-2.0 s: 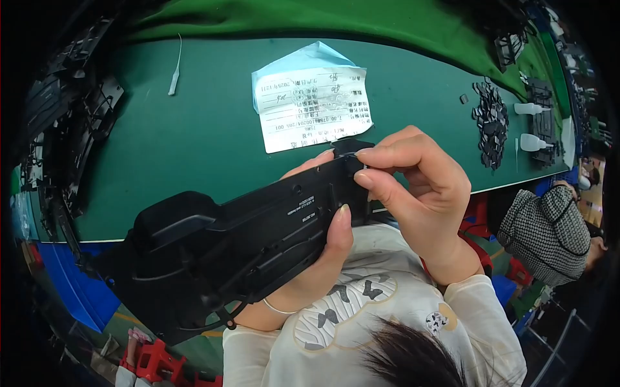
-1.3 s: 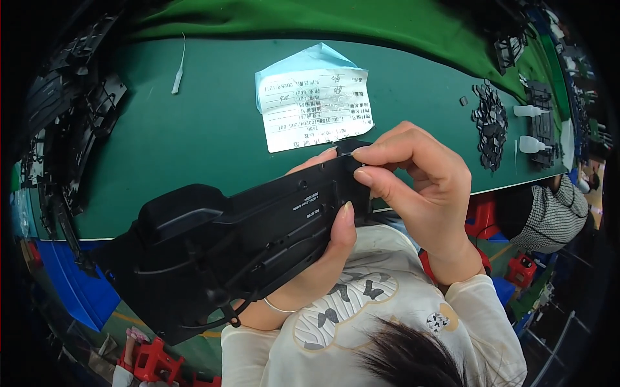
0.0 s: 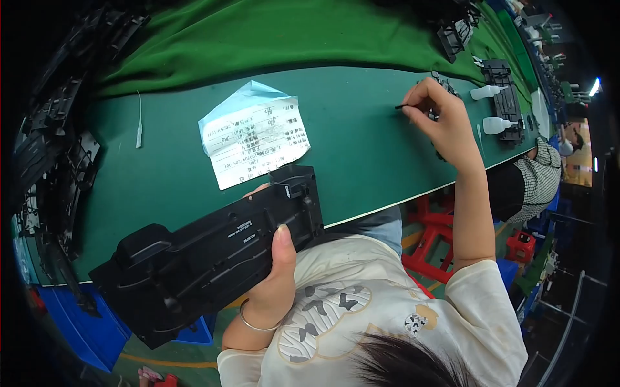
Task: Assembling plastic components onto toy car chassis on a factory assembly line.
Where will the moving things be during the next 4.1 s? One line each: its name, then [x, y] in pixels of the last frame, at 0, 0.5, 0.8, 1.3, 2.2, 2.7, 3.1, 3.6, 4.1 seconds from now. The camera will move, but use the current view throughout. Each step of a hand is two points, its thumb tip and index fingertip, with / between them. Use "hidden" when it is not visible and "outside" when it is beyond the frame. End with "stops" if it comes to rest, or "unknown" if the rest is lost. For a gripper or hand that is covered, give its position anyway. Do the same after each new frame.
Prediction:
small black plastic mud flap: [285, 192] [296, 193] [300, 191] [305, 190] [303, 190] [268, 187] [265, 185] [268, 184] [270, 185]
small black plastic mud flap: [400, 106] [300, 138] [283, 129] [277, 128] [280, 124] [305, 251] [294, 247] stops
left hand: [282, 226]/[255, 199] [293, 232]/[269, 202] [298, 232]/[271, 195] [301, 231]/[276, 195] [301, 229]/[273, 194] [245, 252]/[216, 188] [255, 241]/[216, 188] [262, 245]/[220, 187] [263, 247]/[218, 189]
right hand: [410, 111]/[416, 108] [317, 136]/[311, 129] [301, 128]/[291, 120] [295, 129]/[294, 118] [300, 119]/[297, 110] [326, 257]/[317, 245] [313, 253]/[308, 241] stops

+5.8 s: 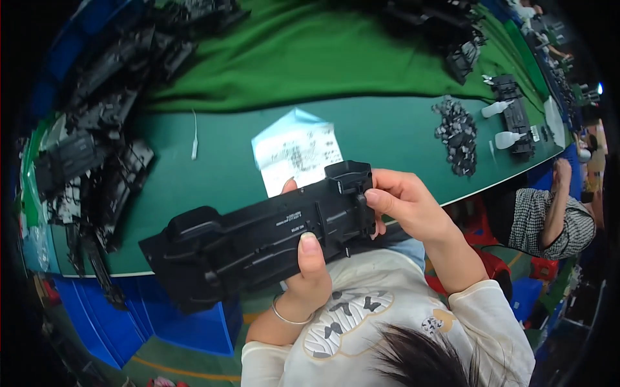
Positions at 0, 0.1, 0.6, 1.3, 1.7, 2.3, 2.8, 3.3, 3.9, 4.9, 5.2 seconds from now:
black toy car chassis: [266, 237] [273, 163] [282, 40] stops
black toy car chassis: hidden hidden outside [342, 108] [295, 229] [293, 220] [292, 237] [282, 244] [275, 247] stops
small black plastic mud flap: [343, 253] [347, 184] hidden hidden hidden hidden hidden hidden hidden hidden hidden
small black plastic mud flap: hidden hidden hidden hidden hidden [445, 101] [375, 160] [338, 144] [323, 149] [316, 147] [319, 146]
left hand: [317, 239]/[282, 178] [333, 233]/[292, 160] [326, 227]/[323, 208] [380, 244]/[349, 190] [334, 230]/[312, 193] [324, 230]/[298, 198] [306, 244]/[282, 213] [316, 246]/[291, 224] [324, 242]/[319, 228] unknown
right hand: [365, 195]/[366, 207] [374, 130]/[376, 150] [411, 0]/outside [428, 105]/[423, 79] [445, 97]/[447, 92] [447, 103]/[444, 106] [382, 162]/[380, 158] [348, 148]/[345, 140] [334, 148]/[329, 138] stops

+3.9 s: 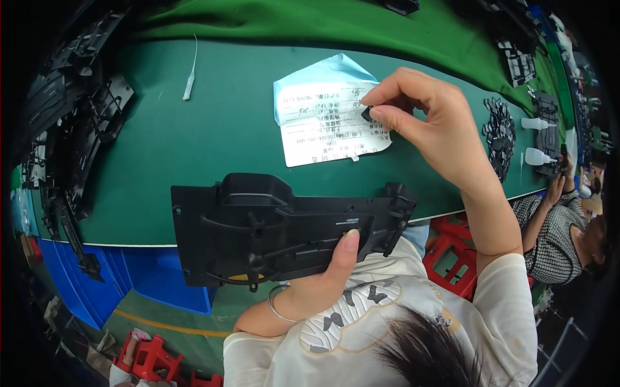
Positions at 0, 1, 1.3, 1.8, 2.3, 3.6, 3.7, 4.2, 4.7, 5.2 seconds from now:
black toy car chassis: [289, 232] [286, 231] [286, 231] [293, 244] [295, 265] [296, 271] [294, 260] [284, 228] [282, 224] [289, 228]
small black plastic mud flap: [368, 113] [359, 109] [364, 108] [400, 210] [398, 204] [396, 204] [391, 204] [379, 199] [368, 195] [392, 198]
small black plastic mud flap: hidden hidden hidden hidden hidden hidden hidden [476, 127] [478, 116] [363, 110]
right hand: [383, 115]/[378, 102] [374, 115]/[377, 102] [379, 115]/[380, 100] [405, 223]/[414, 210] [401, 215]/[414, 204] [402, 212]/[411, 199] [408, 210]/[418, 188] [485, 128]/[492, 123] [484, 112]/[484, 109] [378, 114]/[372, 101]

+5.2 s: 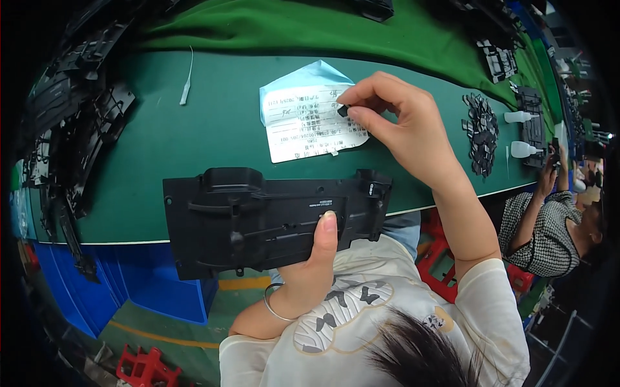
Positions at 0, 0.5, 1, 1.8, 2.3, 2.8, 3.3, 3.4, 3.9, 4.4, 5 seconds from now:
black toy car chassis: [276, 221] [276, 220] [275, 221] [271, 228] [271, 236] [273, 243] [275, 244] [270, 241] [321, 36] [315, 32] [315, 32]
black toy car chassis: hidden hidden hidden hidden hidden hidden hidden hidden hidden [460, 2] [488, 2]
small black plastic mud flap: [343, 110] [339, 104] [339, 105] [361, 240] [360, 237] [359, 238] [364, 239] [363, 244] hidden hidden hidden
left hand: [332, 218]/[321, 201] [340, 225]/[326, 202] [339, 218]/[329, 201] [336, 221]/[319, 191] [347, 226]/[335, 197] [348, 223]/[359, 207] [361, 234]/[357, 207] [349, 230]/[342, 203] [366, 226]/[333, 155] [343, 205]/[338, 185] [352, 203]/[351, 194]
right hand: [357, 113]/[351, 101] [353, 109]/[352, 98] [352, 107]/[348, 97] [367, 251]/[372, 239] [367, 249]/[372, 236] [366, 249]/[371, 236] [371, 246]/[383, 232] [385, 226]/[395, 212] [415, 63]/[417, 83] [477, 14]/[480, 15] [519, 28]/[520, 23]

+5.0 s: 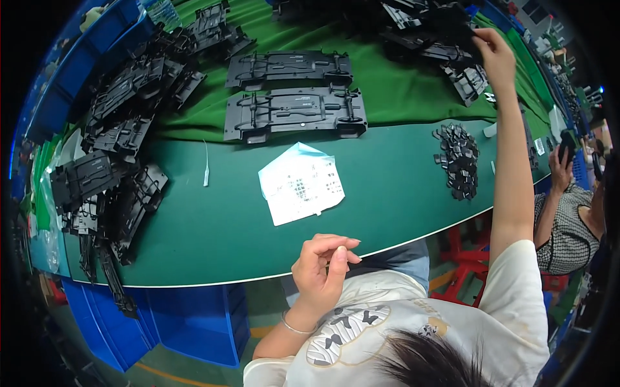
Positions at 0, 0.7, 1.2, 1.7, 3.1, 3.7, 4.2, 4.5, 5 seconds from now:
black toy car chassis: [441, 24] [314, 245] [331, 221] [348, 284] [281, 271] [258, 252] [259, 248] stops
small black plastic mud flap: hidden hidden [435, 132] [428, 204] [342, 183] [322, 183] stops
left hand: [339, 248]/[338, 241] [302, 256]/[322, 230] [334, 243]/[326, 223] [328, 303]/[333, 287] [274, 297]/[264, 233] [321, 276]/[275, 226] [332, 283]/[296, 232] [330, 280]/[300, 232] [329, 276]/[300, 232]
right hand: [475, 38]/[474, 31] [342, 303]/[335, 293] [439, 133]/[443, 128] [436, 196]/[425, 195] [350, 183]/[342, 178] [335, 180]/[326, 174] [333, 182]/[324, 175] [336, 184]/[324, 176] [337, 188]/[326, 177]

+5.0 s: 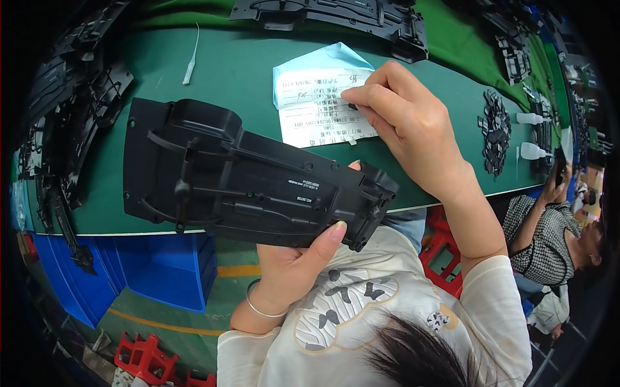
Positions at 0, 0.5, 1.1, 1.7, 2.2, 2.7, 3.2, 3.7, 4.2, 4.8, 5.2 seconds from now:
black toy car chassis: [255, 182] [258, 182] [270, 227] [270, 243] [272, 259] [279, 252] [264, 230] [273, 194] [287, 187] [276, 196] [275, 196]
small black plastic mud flap: [353, 105] [388, 101] [393, 171] [384, 172] [387, 174] [388, 175] [373, 168] [381, 191] [390, 202] [384, 195] [390, 198]
small black plastic mud flap: hidden hidden hidden hidden hidden hidden [477, 123] [499, 121] [473, 108] [368, 107] [361, 106]
left hand: [351, 234]/[318, 166] [350, 230]/[311, 162] [369, 219]/[360, 166] [370, 219]/[366, 173] [369, 221]/[368, 185] [380, 219]/[376, 200] [362, 217]/[318, 166] [320, 227]/[291, 163] [336, 226]/[314, 173] [333, 233]/[332, 211] [341, 225]/[341, 214]
right hand: [373, 117]/[365, 99] [399, 104]/[388, 90] [401, 183]/[409, 169] [392, 184]/[402, 173] [398, 184]/[406, 174] [400, 183]/[405, 170] [481, 131]/[486, 120] [504, 114]/[500, 115] [481, 107]/[475, 102] [379, 115]/[376, 103] [372, 112]/[373, 99]

